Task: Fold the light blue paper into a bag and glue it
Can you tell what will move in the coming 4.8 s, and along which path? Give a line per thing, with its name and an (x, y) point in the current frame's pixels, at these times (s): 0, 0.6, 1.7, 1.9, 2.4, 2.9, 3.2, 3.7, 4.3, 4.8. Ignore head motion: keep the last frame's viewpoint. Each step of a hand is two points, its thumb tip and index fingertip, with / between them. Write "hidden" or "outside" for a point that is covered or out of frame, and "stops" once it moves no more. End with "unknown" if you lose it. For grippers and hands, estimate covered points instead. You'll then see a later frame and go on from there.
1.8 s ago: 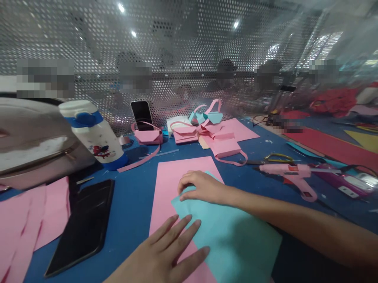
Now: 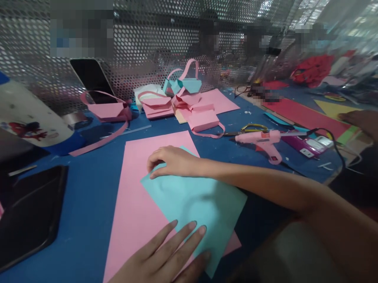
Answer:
light blue paper sheet: (197, 206) (197, 208) (196, 204) (197, 204) (197, 206) (200, 205) (200, 204) (199, 203) (186, 199) (193, 200)
left hand: outside/(209, 253) (190, 274)/(208, 252) (174, 255)/(187, 224) (183, 263)/(197, 233) (193, 271)/(208, 240) outside/(214, 249) (196, 257)/(221, 252) (181, 241)/(199, 226) (188, 244)/(197, 211) (185, 240)/(202, 225)
right hand: (150, 177)/(152, 174) (149, 179)/(150, 176) (148, 179)/(150, 175) (149, 179)/(150, 175) (149, 178)/(151, 175) (149, 179)/(150, 176) (148, 180)/(149, 176) (148, 181)/(149, 176) (177, 237)/(148, 211) (190, 192)/(179, 162)

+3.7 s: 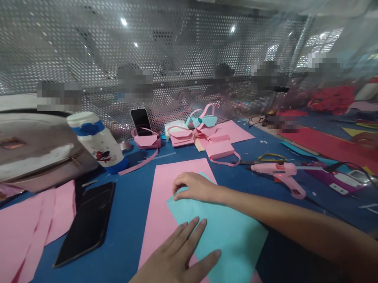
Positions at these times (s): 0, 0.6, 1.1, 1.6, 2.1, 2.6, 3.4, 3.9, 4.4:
light blue paper sheet: (219, 230) (207, 221) (212, 225) (216, 228) (214, 229) (214, 232) (217, 228) (222, 230) (220, 229)
left hand: (201, 269)/(219, 252) (209, 270)/(217, 235) (205, 266)/(222, 249) (203, 270)/(220, 256) (198, 270)/(220, 260) (201, 280)/(221, 258) outside/(222, 259) (214, 255)/(220, 252) unknown
right hand: (174, 201)/(175, 196) (199, 255)/(177, 226) (210, 216)/(200, 186) (201, 202)/(196, 177) (212, 212)/(203, 186) (243, 243)/(232, 209) (278, 260)/(262, 232) (211, 182)/(199, 173) (205, 185)/(200, 173)

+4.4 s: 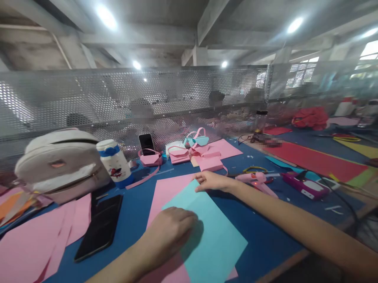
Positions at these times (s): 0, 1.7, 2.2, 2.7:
light blue paper sheet: (206, 228) (171, 203) (174, 195) (174, 197)
right hand: (194, 192)/(191, 183) (197, 206)/(190, 207) (200, 194)/(194, 199) (207, 185)/(201, 188)

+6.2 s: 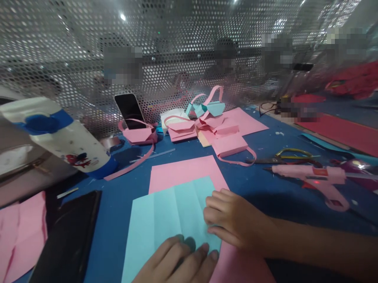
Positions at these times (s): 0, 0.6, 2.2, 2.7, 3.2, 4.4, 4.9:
light blue paper sheet: (174, 230) (174, 230) (175, 236) (181, 235) (181, 241) (191, 235) (190, 234)
right hand: (206, 230)/(213, 227) (206, 228)/(213, 227) (222, 273)/(201, 272) (280, 271)/(241, 257) (236, 281)/(220, 263) (233, 243)/(240, 247) (229, 232)/(244, 243)

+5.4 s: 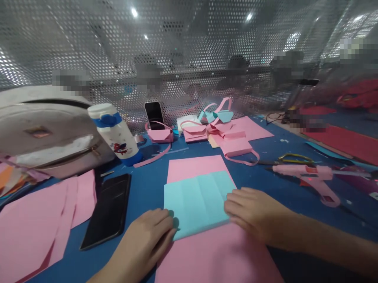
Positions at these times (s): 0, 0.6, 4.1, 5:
light blue paper sheet: (200, 204) (206, 198) stops
left hand: (172, 226)/(170, 240) (178, 224)/(177, 240) (176, 224)/(187, 217) (181, 222)/(179, 236)
right hand: (229, 216)/(234, 221) (203, 222)/(211, 224) (265, 202)/(256, 200) (238, 206)/(248, 212)

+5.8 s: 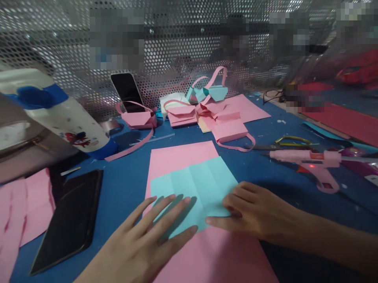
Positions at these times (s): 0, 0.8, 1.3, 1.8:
light blue paper sheet: (194, 195) (198, 200) (198, 209) (200, 202)
left hand: (171, 236)/(198, 228) (144, 271)/(168, 245) (175, 110)/(177, 105) (172, 97)/(168, 93)
right hand: (230, 214)/(209, 218) (286, 218)/(252, 205) (276, 220)/(256, 222) (268, 218)/(258, 231)

